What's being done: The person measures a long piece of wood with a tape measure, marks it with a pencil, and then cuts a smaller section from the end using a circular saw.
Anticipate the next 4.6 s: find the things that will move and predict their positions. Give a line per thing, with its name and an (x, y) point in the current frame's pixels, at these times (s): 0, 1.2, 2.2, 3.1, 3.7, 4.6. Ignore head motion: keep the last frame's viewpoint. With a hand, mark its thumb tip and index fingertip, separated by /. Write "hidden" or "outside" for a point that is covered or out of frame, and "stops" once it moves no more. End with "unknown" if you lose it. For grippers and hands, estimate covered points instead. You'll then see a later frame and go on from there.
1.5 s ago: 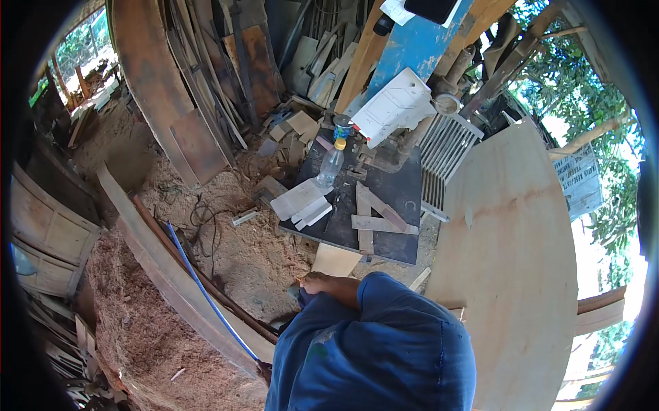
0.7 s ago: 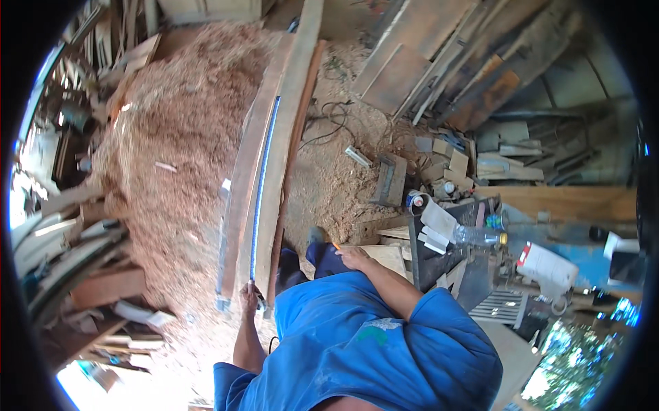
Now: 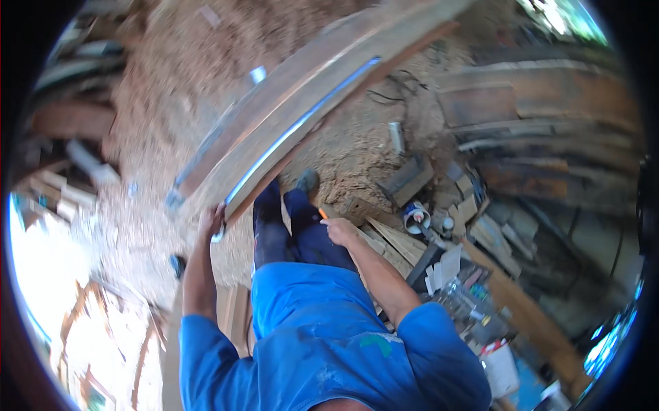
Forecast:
tape measure with blue blade: (288, 133) (281, 143) (283, 144) (236, 157) (238, 156) (239, 162)
orange pencil: (323, 215) (273, 164) (276, 163) (302, 187) (289, 158) (296, 129)
left hand: (223, 202)/(223, 216) (228, 203)/(226, 212) (229, 204)/(230, 212) (179, 225)/(178, 232) (177, 223)/(177, 225) (175, 230)/(175, 229)
right hand: (328, 227)/(321, 221) (287, 178)/(279, 163) (289, 178)/(283, 162) (316, 196)/(306, 183) (304, 167)/(293, 153) (310, 145)/(300, 131)

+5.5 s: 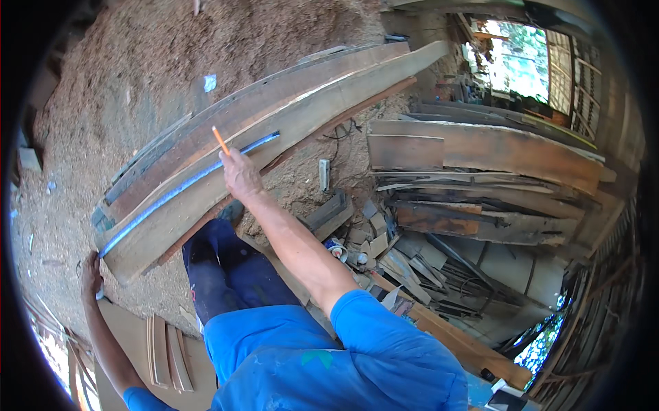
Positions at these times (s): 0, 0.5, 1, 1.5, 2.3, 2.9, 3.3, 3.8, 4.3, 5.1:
tape measure with blue blade: (175, 192) (171, 191) (163, 194) (161, 197) (161, 195) (175, 189) (178, 185) (176, 187) (177, 187) (219, 163)
orange pencil: (220, 141) (213, 136) (217, 131) (208, 136) (211, 133) (243, 157) (282, 130) (280, 128) (281, 132) (327, 185)
left hand: (96, 258)/(97, 255) (98, 264)/(99, 250) (102, 248)/(103, 250) (103, 250)/(103, 253) (104, 250)/(104, 252) (102, 254)/(103, 256) (98, 253)/(99, 259) (98, 254)/(98, 262) (97, 254)/(96, 260) (143, 246)/(144, 252)
right hand: (226, 167)/(224, 153) (221, 155)/(222, 156) (224, 151)/(226, 148) (217, 155)/(219, 152) (221, 151)/(223, 148) (257, 176)/(251, 160) (291, 145)/(290, 131) (289, 142)/(285, 128) (291, 148)/(288, 136) (330, 193)/(330, 184)

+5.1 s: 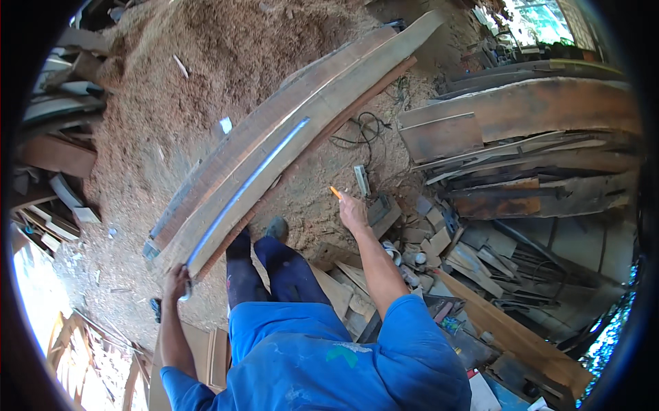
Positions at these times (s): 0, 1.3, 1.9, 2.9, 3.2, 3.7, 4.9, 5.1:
tape measure with blue blade: (240, 192) (314, 123) (319, 122) (318, 119) (319, 121) stops
orange pencil: (336, 192) (327, 116) (346, 149) (373, 142) (384, 126) (392, 117) (385, 68) (386, 67)
left hand: (185, 267)/(187, 272) (261, 178)/(260, 186) (264, 178)/(262, 185) (272, 170)/(270, 174) (268, 173)/(265, 176) (268, 174)/(265, 180) (262, 179)/(259, 187) (265, 178)/(262, 185)
right hand: (341, 200)/(340, 191) (332, 126)/(332, 118) (354, 161)/(351, 152) (383, 145)/(378, 141) (392, 127)/(387, 125) (400, 118)/(395, 115) (393, 73)/(388, 69) (393, 72)/(387, 68)

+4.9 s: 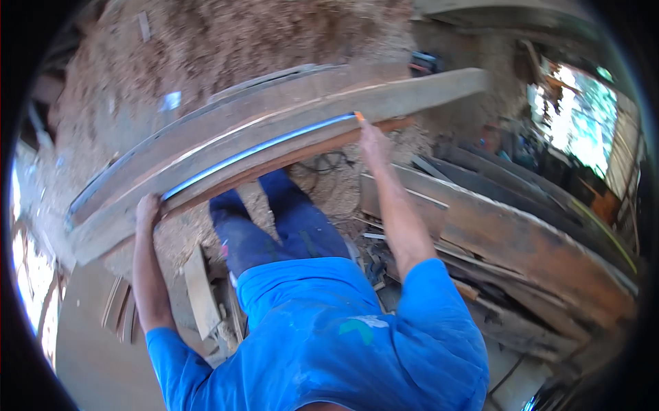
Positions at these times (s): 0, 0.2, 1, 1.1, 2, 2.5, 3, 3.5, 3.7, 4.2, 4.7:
tape measure with blue blade: (252, 151) (250, 153) (250, 152) (250, 153) (250, 152) (250, 152) (248, 153) (281, 153) (292, 164) (351, 135) (391, 108)
orange pencil: (360, 118) (362, 117) (362, 117) (362, 116) (360, 123) (359, 114) (365, 164) (337, 199) (341, 197) (365, 236) (417, 187)
left hand: (162, 198)/(159, 203) (165, 198)/(162, 202) (166, 197)/(163, 200) (165, 196)/(163, 200) (160, 197)/(158, 201) (159, 197)/(156, 201) (159, 196)/(155, 201) (194, 220)/(195, 223) (210, 229)/(210, 234) (252, 187)/(249, 194) (315, 134)/(308, 142)
right hand: (365, 130)/(364, 121) (367, 129)/(365, 118) (369, 126)/(367, 117) (369, 126)/(367, 118) (364, 137)/(364, 128) (364, 127)/(363, 121) (371, 168)/(368, 164) (343, 207)/(341, 205) (346, 205)/(344, 202) (369, 241)/(367, 238) (423, 195)/(420, 190)

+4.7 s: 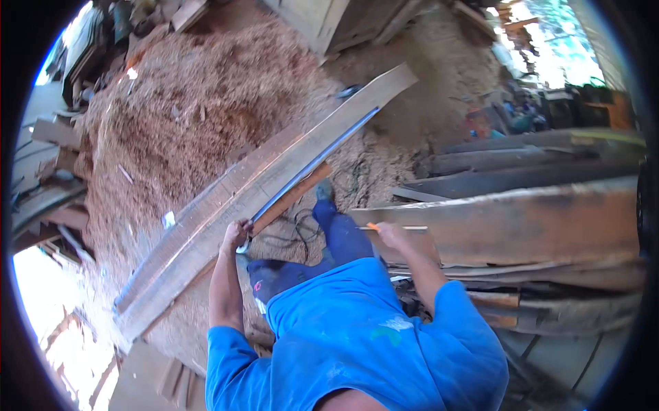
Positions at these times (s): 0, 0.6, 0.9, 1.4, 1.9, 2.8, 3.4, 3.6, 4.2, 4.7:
tape measure with blue blade: (309, 167) (323, 163) (324, 161) (326, 161) (330, 160) (328, 157) (369, 121) (370, 124) (374, 121) (368, 119)
orange pencil: (373, 226) (386, 208) (381, 208) (376, 203) (381, 180) (379, 182) (392, 191) (397, 196) (392, 195) (389, 194)
left hand: (250, 220)/(250, 228) (267, 212)/(267, 220) (272, 208)/(271, 216) (275, 208)/(273, 217) (270, 210)/(269, 219) (271, 208)/(270, 218) (330, 164)/(329, 173) (329, 167)/(327, 176) (325, 161)/(322, 168) (324, 160)/(322, 168)
right hand: (380, 231)/(378, 227) (392, 210)/(389, 206) (388, 209)/(385, 206) (384, 205)/(381, 201) (388, 183)/(386, 181) (386, 184)/(384, 183) (398, 193)/(395, 189) (403, 198)/(399, 195) (398, 197)/(395, 194) (396, 197)/(393, 193)

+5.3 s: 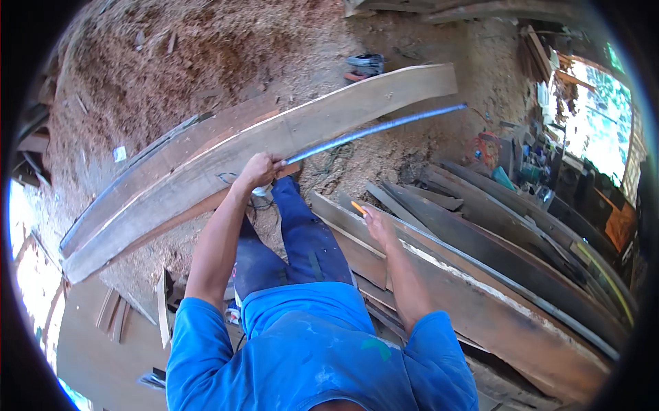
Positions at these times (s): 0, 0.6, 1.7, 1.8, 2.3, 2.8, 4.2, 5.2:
tape measure with blue blade: (369, 130) (303, 145) (298, 153) (301, 151) (303, 147) (308, 144) (305, 155) (291, 240)
orange pencil: (358, 208) (339, 203) (370, 182) (373, 181) (409, 136) (412, 111) (403, 112) (269, 203)
left hand: (282, 164)/(277, 170) (213, 196)/(210, 203) (217, 195)/(214, 203) (218, 194)/(215, 201) (213, 194)/(208, 201) (212, 194)/(209, 204) (214, 197)/(210, 205) (243, 265)/(242, 271)
right hand: (365, 215)/(363, 208) (347, 209)/(345, 202) (376, 190)/(375, 182) (380, 189)/(379, 180) (412, 147)/(414, 139) (418, 121)/(420, 114) (404, 128)/(402, 120) (282, 216)/(276, 201)

